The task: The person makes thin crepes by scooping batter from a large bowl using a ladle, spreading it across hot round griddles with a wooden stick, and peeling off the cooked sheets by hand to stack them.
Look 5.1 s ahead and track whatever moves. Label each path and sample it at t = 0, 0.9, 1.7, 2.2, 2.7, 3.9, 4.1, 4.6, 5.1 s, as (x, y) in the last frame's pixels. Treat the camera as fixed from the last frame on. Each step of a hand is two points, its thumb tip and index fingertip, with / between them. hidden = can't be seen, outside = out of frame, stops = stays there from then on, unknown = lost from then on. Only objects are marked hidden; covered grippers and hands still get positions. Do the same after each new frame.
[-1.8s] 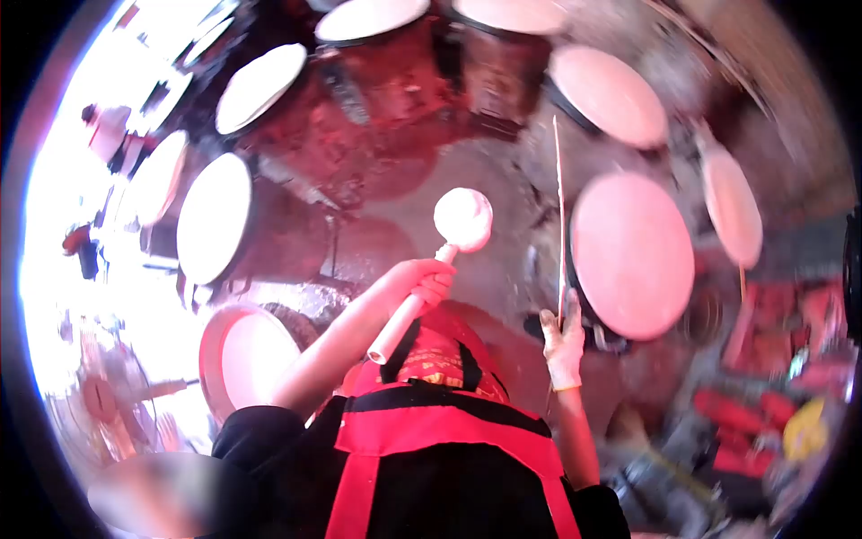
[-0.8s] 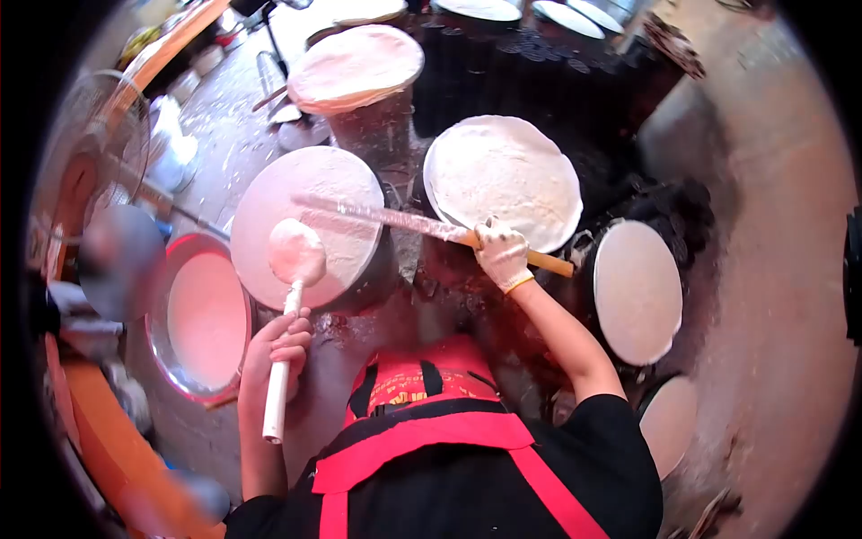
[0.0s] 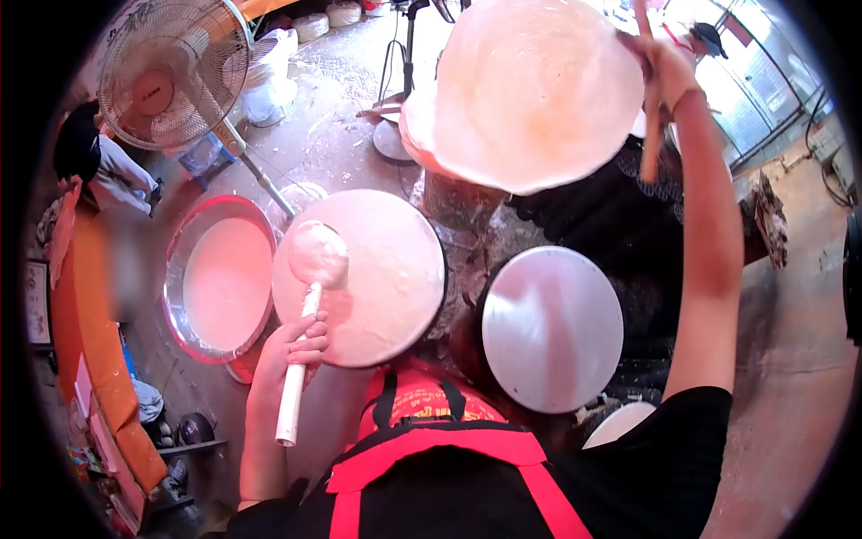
metal ladle with white handle: (307, 317) (341, 225) (591, 360) (611, 334) (470, 391) (436, 420) (431, 429) (429, 440) (421, 459)
long flat wooden stick: (652, 74) (571, 207) (588, 437) (592, 404) (570, 367) (562, 382) (605, 377) (608, 360) (584, 356)
thin round crepe: (536, 92) (474, 126) stops
left hand: (307, 315)/(321, 315) (345, 236)/(352, 236) (594, 367)/(589, 360) (611, 346)/(606, 333) (481, 407)/(470, 409) (449, 430)/(450, 428) (447, 437)/(447, 431) (445, 445)/(446, 440) (439, 466)/(436, 460)
right hand: (623, 30)/(626, 47) (574, 199)/(557, 205) (576, 457)/(584, 442) (591, 413)/(595, 402) (573, 369)/(574, 360) (571, 401)/(564, 385) (610, 385)/(604, 374) (610, 371)/(601, 359) (595, 366)/(581, 356)

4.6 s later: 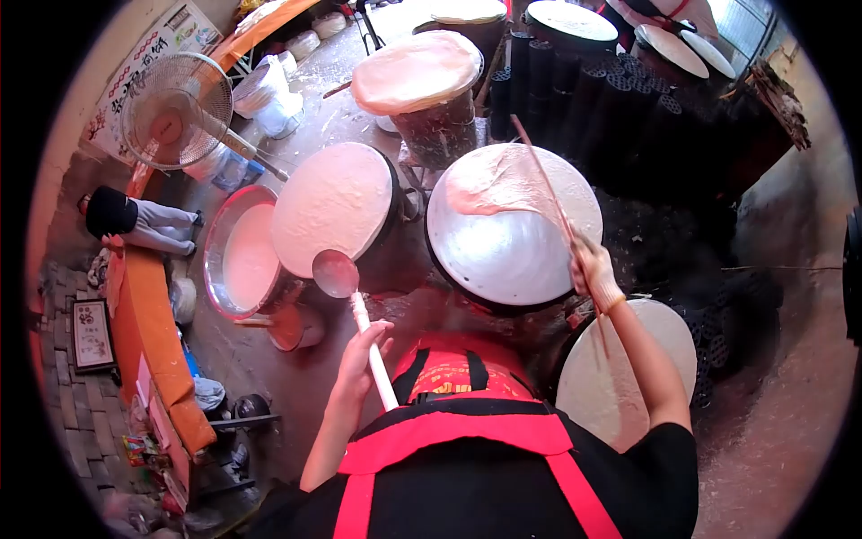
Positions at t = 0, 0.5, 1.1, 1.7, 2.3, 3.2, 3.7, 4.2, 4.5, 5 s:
metal ladle with white handle: (362, 321) (354, 339) (349, 288) (267, 315) (296, 325) (373, 348) (351, 333) (355, 328) (358, 330) (430, 278)
long flat wooden stick: (568, 232) (535, 229) (481, 344) (414, 216) (418, 302) (555, 303) (543, 315) (479, 301) (508, 307) (466, 325)
left hand: (378, 326)/(384, 324) (372, 349)/(375, 347) (354, 305)/(362, 300) (273, 328)/(279, 329) (302, 342)/(305, 342) (383, 365)/(390, 366) (356, 336)/(367, 341) (363, 334)/(367, 339) (364, 334)/(369, 338) (440, 280)/(438, 278)
right hand: (571, 242)/(563, 234) (547, 236)/(537, 233) (492, 384)/(492, 366) (411, 214)/(414, 211) (422, 293)/(421, 289) (558, 314)/(560, 305) (536, 316)/(547, 309) (476, 309)/(476, 304) (504, 307)/(508, 299) (459, 347)/(464, 332)

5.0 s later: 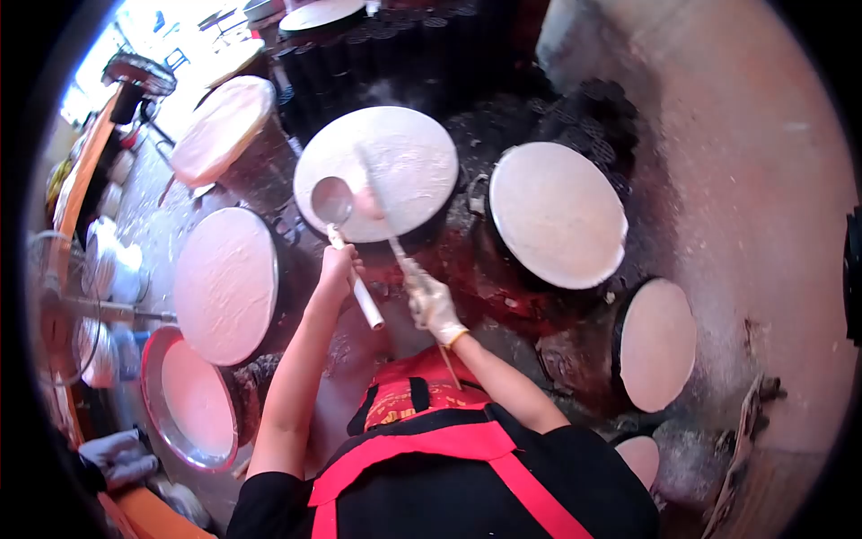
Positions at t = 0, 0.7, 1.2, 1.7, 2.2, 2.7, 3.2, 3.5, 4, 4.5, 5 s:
metal ladle with white handle: (345, 252) (301, 349) (326, 351) (375, 329) (411, 280) (255, 335) (183, 411) (175, 409) (171, 407) (188, 432) (173, 403)
long flat wooden stick: (403, 259) (440, 251) (408, 260) (492, 232) (733, 189) (478, 64) (205, 42) (251, 101) (257, 116) (172, 348) (189, 391)
thin round crepe: (558, 214) (558, 214) (558, 214) (559, 214) (672, 183) (498, 158) (186, 77) (218, 124) (225, 125) stops
left hand: (354, 247)/(351, 247) (309, 343)/(304, 351) (324, 342)/(336, 347) (373, 322)/(383, 318) (405, 276)/(425, 270) (255, 326)/(261, 316) (180, 405)/(183, 399) (172, 407)/(175, 400) (168, 411)/(170, 398) (188, 432)/(184, 420) (170, 399)/(170, 397)
right hand: (412, 278)/(406, 268) (438, 267)/(447, 247) (447, 302)/(452, 296) (533, 256)/(533, 238) (708, 213)/(698, 200) (461, 50)/(463, 54) (195, 34)/(192, 41) (237, 104)/(239, 105) (251, 116)/(250, 124) (183, 358)/(185, 350) (203, 396)/(188, 385)

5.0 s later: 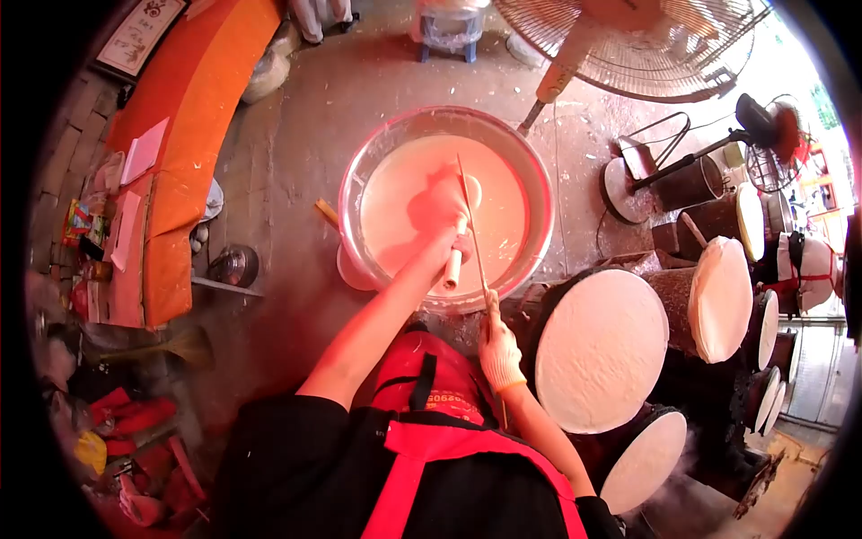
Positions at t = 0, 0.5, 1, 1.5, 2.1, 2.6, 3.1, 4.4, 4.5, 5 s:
metal ladle with white handle: (458, 232) (407, 100) (443, 396) outside outside outside outside outside outside outside
long flat wooden stick: (485, 290) (573, 339) (538, 458) outside outside outside outside outside outside outside
left hand: (463, 226)/(468, 230) (432, 42)/(433, 100) (453, 388)/(448, 404) outside outside outside outside outside outside outside
right hand: (483, 327)/(495, 293) (566, 406)/(588, 382) (510, 486)/(537, 483) outside outside outside outside outside outside outside

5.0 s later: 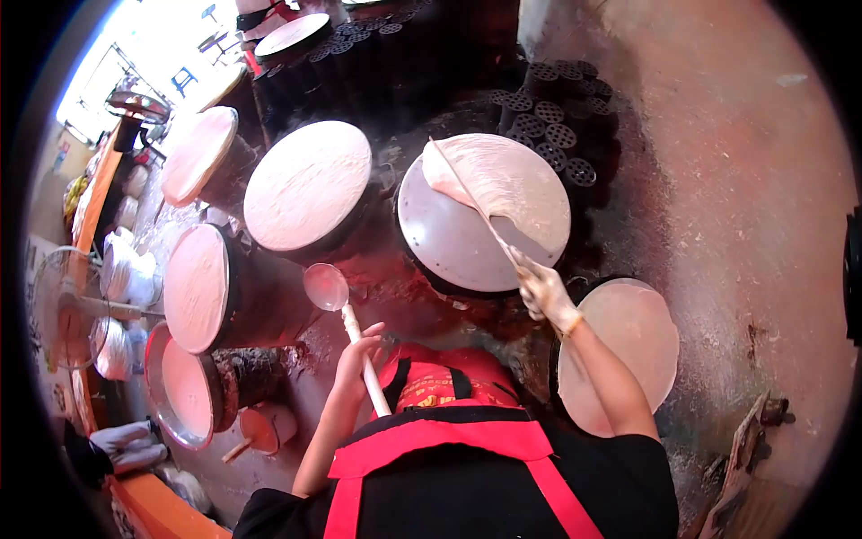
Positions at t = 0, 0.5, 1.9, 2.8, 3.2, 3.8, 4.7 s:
metal ladle with white handle: (354, 333) (363, 355) (250, 353) (278, 365) (305, 370) (357, 354) (438, 298)
long flat wooden stick: (508, 252) (514, 249) (372, 209) (390, 298) (435, 318) (497, 328) (495, 330)
left hand: (376, 341)/(379, 326) (387, 359)/(386, 344) (263, 369)/(270, 359) (291, 385)/(301, 374) (319, 385)/(330, 375) (372, 368)/(372, 372) (449, 299)/(447, 302)
right hand: (520, 268)/(512, 256) (520, 257)/(511, 245) (373, 207)/(364, 211) (392, 300)/(392, 299) (438, 324)/(433, 319) (493, 310)/(492, 302) (490, 346)/(498, 330)

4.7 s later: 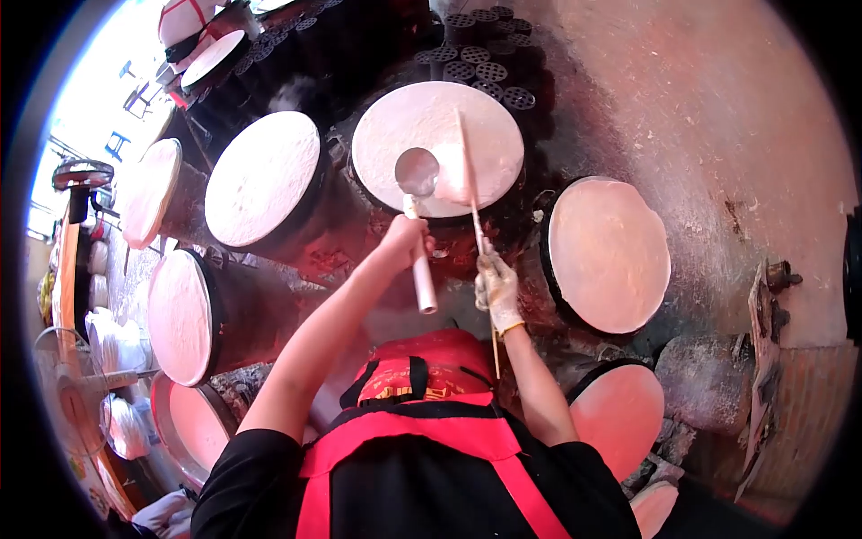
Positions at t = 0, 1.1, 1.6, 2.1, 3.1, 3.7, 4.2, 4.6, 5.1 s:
metal ladle with white handle: (415, 226) (305, 352) (253, 459) (229, 491) (119, 378) (168, 289) (134, 297) (134, 337) (183, 423)
long flat wooden stick: (481, 243) (411, 286) (241, 333) (188, 388) (194, 108) (186, 173) (227, 282) (208, 311) (190, 327)
thin round crepe: (179, 317) (179, 317) (179, 317) (164, 320) (155, 167) stops
left hand: (426, 224)/(425, 227) (305, 349)/(316, 345) (252, 452)/(255, 450) (226, 488)/(230, 484) (118, 382)/(122, 371) (169, 289)/(171, 286) (133, 295)/(135, 293) (134, 342)/(137, 340) (180, 419)/(183, 415)
right hand: (481, 258)/(483, 244) (443, 321)/(434, 306) (272, 357)/(285, 366) (195, 377)/(190, 362) (188, 126)/(193, 126) (188, 163)/(195, 187) (238, 306)/(239, 285) (208, 324)/(211, 305) (185, 323)/(186, 311)

